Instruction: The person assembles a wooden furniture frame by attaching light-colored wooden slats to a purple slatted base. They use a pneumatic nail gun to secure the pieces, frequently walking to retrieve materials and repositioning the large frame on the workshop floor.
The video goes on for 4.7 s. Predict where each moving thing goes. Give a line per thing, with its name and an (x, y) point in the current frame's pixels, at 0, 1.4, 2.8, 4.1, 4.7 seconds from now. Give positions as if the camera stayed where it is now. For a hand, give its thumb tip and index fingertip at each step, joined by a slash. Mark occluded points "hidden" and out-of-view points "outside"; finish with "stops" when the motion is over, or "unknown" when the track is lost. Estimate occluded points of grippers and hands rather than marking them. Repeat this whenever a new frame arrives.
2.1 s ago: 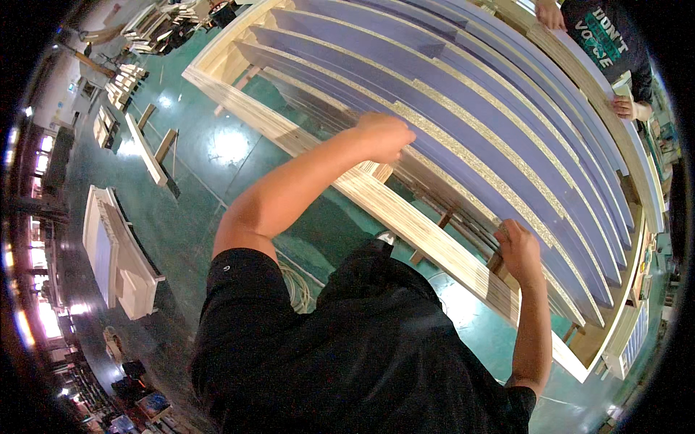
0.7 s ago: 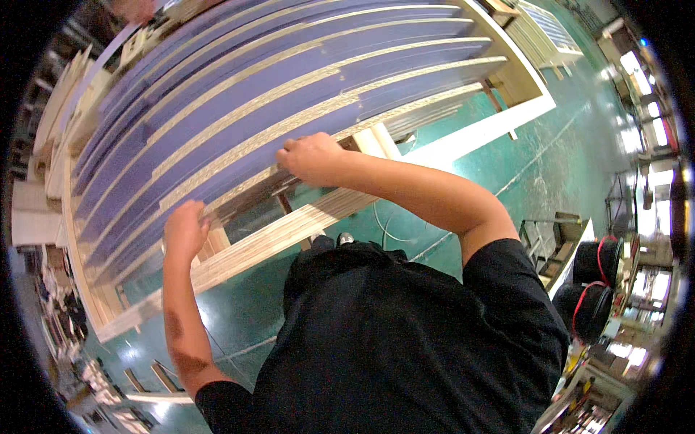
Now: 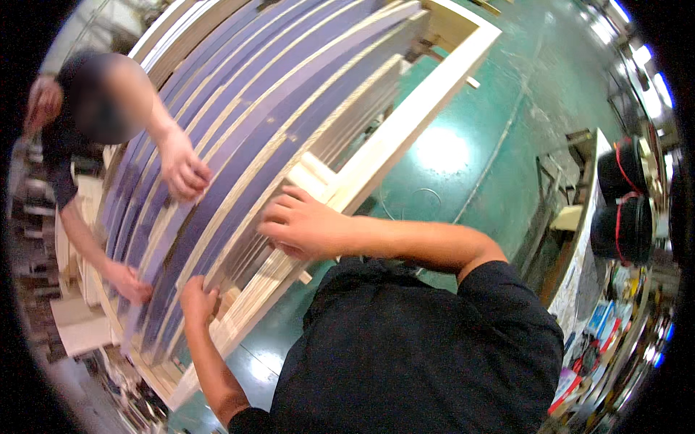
yellow pneumatic nail gun: hidden hidden hidden (543, 333) (529, 338)
long particleboard slat: (248, 222) (231, 211) (279, 212) stops
left hand: (215, 290)/(202, 284) (211, 285)/(201, 282) (206, 260)/(194, 242) (173, 231)/(151, 206) (154, 215)/(144, 204)
right hand: (283, 243)/(262, 230) (398, 207)/(396, 200) (303, 130)/(293, 125) (521, 334)/(529, 338) (516, 333)/(526, 331)

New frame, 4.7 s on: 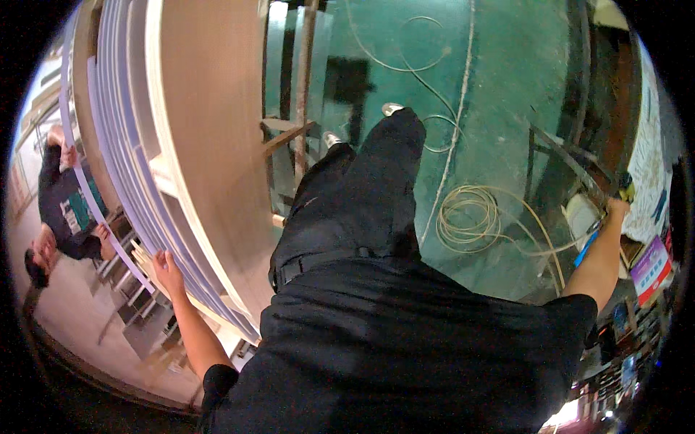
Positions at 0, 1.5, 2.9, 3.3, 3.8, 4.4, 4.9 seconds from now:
yellow pneumatic nail gun: (623, 190) (203, 300) (214, 283) (189, 275) (192, 270) (188, 262) (191, 261)
left hand: (166, 251)/(159, 249) (267, 308)/(231, 294) (266, 305)/(238, 287) stops
right hand: (607, 180)/(619, 176) (220, 312)/(204, 286) (215, 287)/(208, 278) (196, 282)/(190, 271) (199, 280)/(187, 263) (196, 268)/(189, 255) (195, 267)/(192, 256)

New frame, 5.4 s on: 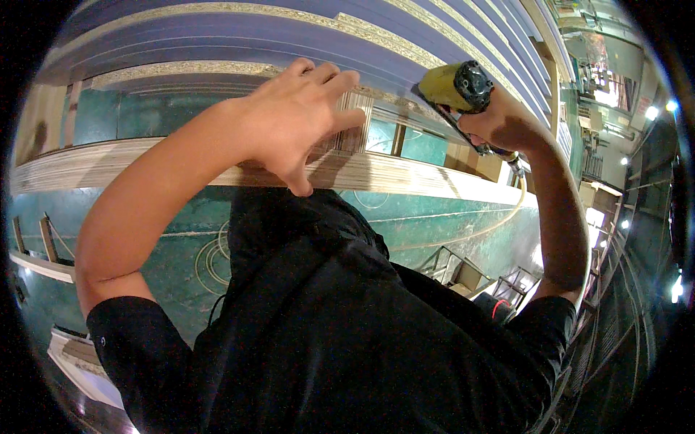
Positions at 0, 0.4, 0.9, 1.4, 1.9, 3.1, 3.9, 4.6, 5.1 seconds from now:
yellow pneumatic nail gun: (452, 86) (404, 103) (403, 92) (403, 92) (406, 92) (424, 100) (399, 86) (396, 90) (442, 121)
right hand: (461, 124)/(458, 107) (422, 146)/(410, 91) (424, 139)/(410, 84) (425, 135)/(409, 85) (428, 136)/(422, 87) (440, 138)/(435, 91) (418, 128)/(407, 77) (417, 128)/(405, 90) (449, 160)/(441, 131)

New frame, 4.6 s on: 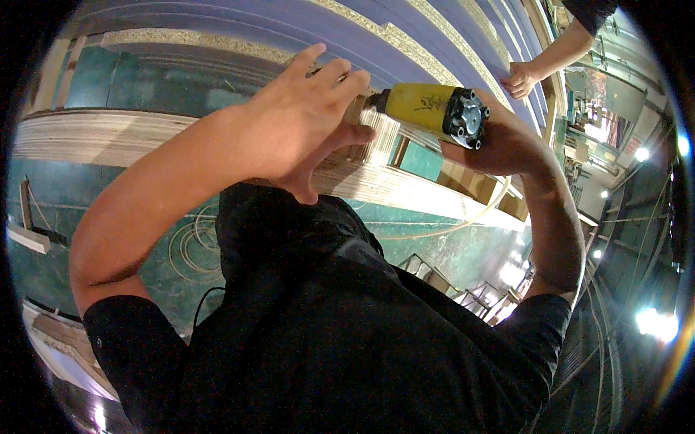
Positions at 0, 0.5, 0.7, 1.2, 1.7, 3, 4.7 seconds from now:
yellow pneumatic nail gun: (428, 111) (454, 143) (485, 185) (524, 227) (504, 215) (515, 192) (507, 184)
left hand: (305, 188)/(370, 131) (305, 186)/(370, 128) (317, 183)/(379, 113) (336, 118)/(332, 99) (417, 130)/(421, 114) (455, 219)/(486, 195) (460, 214)/(472, 191)
right hand: (441, 150)/(435, 111) (456, 181)/(450, 152) (475, 206)/(482, 174) (512, 242)/(512, 234) (496, 230)/(495, 216) (520, 206)/(518, 192) (511, 203)/(514, 177)

